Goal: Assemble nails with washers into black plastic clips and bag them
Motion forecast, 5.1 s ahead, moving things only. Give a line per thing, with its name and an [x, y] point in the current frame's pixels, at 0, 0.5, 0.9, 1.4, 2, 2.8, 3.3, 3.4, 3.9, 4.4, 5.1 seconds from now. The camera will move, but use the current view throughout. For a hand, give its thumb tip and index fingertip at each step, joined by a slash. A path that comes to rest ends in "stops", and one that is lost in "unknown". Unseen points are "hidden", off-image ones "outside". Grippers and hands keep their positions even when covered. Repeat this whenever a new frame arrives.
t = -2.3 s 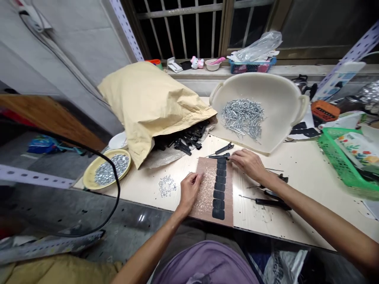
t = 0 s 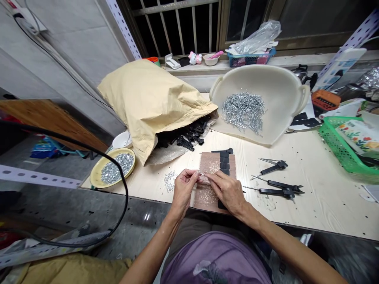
black plastic clip: hidden hidden [244, 188] [247, 193] [266, 174] [266, 169] [267, 160] [267, 159] [293, 179] [262, 182] [262, 182]
left hand: [199, 173]/[198, 173] [203, 174]/[204, 173] [205, 175]/[205, 173] [207, 176]/[207, 174] [210, 171]/[207, 164] [211, 173]/[208, 166] [211, 173]/[210, 167] [211, 173]/[210, 167] [211, 173]/[211, 169] [186, 179]/[189, 174] [182, 182]/[184, 180]
right hand: [211, 181]/[205, 176] [217, 179]/[213, 178] [216, 179]/[214, 179] [216, 179]/[215, 182] [232, 166]/[230, 166] [234, 172]/[233, 178] unknown

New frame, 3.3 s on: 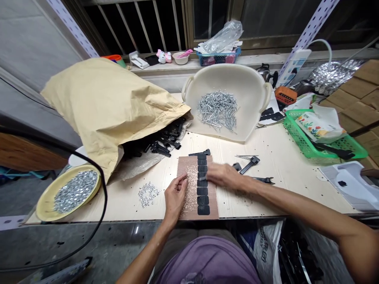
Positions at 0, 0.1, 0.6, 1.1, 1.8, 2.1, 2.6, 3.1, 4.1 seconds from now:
black plastic clip: [235, 164] [235, 162] [261, 177] [255, 174] stops
black plastic clip: [201, 154] [201, 154] [201, 154] [196, 154] [197, 150] [199, 149] [208, 183] [215, 186] [220, 183]
left hand: [188, 181]/[187, 175] [188, 181]/[187, 175] [187, 182]/[187, 176] [159, 194]/[163, 186] [157, 196]/[160, 193] [157, 192]/[160, 192] [165, 178]/[167, 178] [170, 180]/[170, 180] [178, 183]/[179, 182]

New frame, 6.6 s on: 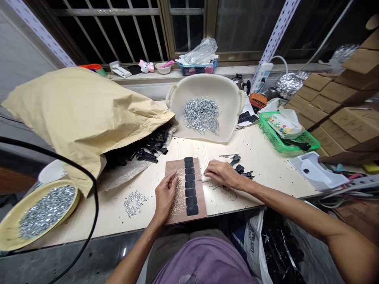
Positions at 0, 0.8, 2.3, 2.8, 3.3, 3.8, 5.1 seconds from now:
black plastic clip: [235, 160] [251, 168] hidden hidden hidden hidden hidden
bunch of black plastic clips: hidden hidden hidden hidden [143, 156] [137, 166] [128, 172]
left hand: [178, 179]/[177, 173] [178, 180]/[178, 174] [177, 182]/[180, 177] [169, 182]/[173, 177] [146, 157]/[143, 163] [134, 162]/[138, 164] [135, 162]/[139, 164]
right hand: [206, 178]/[206, 180] [230, 179]/[228, 176] [309, 221]/[308, 209] [170, 159]/[171, 159] [166, 151]/[165, 149] [154, 153]/[155, 153] [147, 164]/[149, 164]

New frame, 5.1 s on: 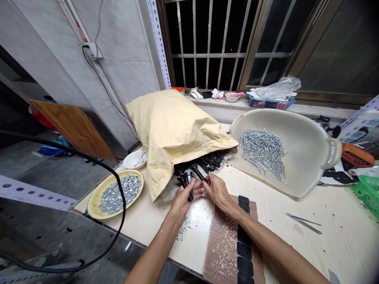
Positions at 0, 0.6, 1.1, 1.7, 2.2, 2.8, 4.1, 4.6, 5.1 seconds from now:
bunch of black plastic clips: [188, 185] [196, 178] [193, 175] [203, 180] [230, 192] [261, 228] [246, 222] [238, 221] [257, 229]
long steel nail: [304, 225] [304, 225] [304, 225] [304, 225] [301, 213] [332, 228] [254, 198] [247, 198] hidden
long steel nail: [306, 220] [306, 220] [306, 220] [306, 220] [306, 220] [306, 220] hidden hidden [284, 212]
left hand: [197, 179]/[198, 181] [198, 181]/[196, 172] [204, 178]/[202, 174] [212, 177]/[209, 175] [250, 209]/[241, 199] [282, 252]/[273, 234] [265, 247]/[256, 230] [260, 242]/[250, 224] [278, 254]/[269, 241]
right hand: [204, 183]/[205, 184] [208, 175]/[206, 171] [215, 162]/[213, 162] [218, 180]/[219, 180] [314, 218]/[305, 216] [352, 238]/[362, 210] [284, 266]/[275, 262] [281, 259]/[281, 263] [369, 248]/[371, 234]

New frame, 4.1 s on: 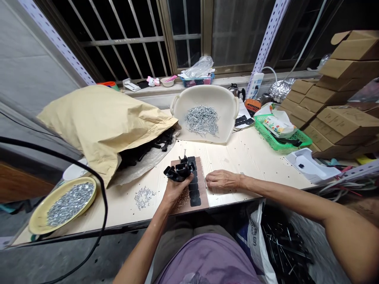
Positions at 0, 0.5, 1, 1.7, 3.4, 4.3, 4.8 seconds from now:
bunch of black plastic clips: [180, 170] [177, 173] [186, 171] [172, 159] [171, 156] stops
long steel nail: hidden hidden [198, 152] [180, 148] hidden hidden hidden
long steel nail: hidden hidden hidden [211, 133] [181, 148] [184, 146] hidden
left hand: [192, 178]/[190, 172] [191, 177]/[187, 171] [198, 177]/[196, 174] [184, 163]/[184, 160] [179, 161]/[179, 162] stops
right hand: [211, 185]/[209, 187] [212, 183]/[214, 186] [206, 143]/[207, 137] [217, 133]/[214, 136] [217, 123]/[216, 123] [211, 124]/[212, 127] [211, 132]/[210, 132]

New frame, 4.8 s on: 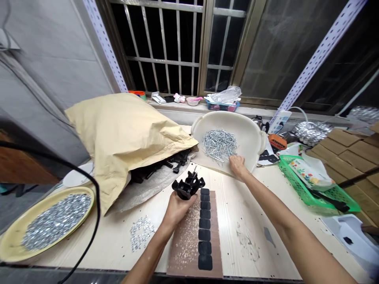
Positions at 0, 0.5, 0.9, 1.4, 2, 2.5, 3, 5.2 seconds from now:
bunch of black plastic clips: [188, 186] [186, 181] [196, 185] [199, 182] [210, 170] [207, 170] [212, 167] [210, 242]
long steel nail: [228, 160] [219, 158] hidden hidden hidden hidden hidden hidden
left hand: [196, 195]/[195, 194] [185, 194]/[186, 192] [190, 194]/[193, 188] [212, 195]/[210, 191] [215, 180]/[211, 171] [204, 171]/[202, 167] [208, 177]/[207, 165] [212, 252]/[228, 235]
right hand: [234, 162]/[231, 162] [222, 159]/[220, 159] [195, 180]/[199, 182] [206, 187]/[201, 171] [207, 170]/[205, 172] [208, 174]/[209, 164] [210, 169]/[210, 161] [206, 215]/[203, 207]

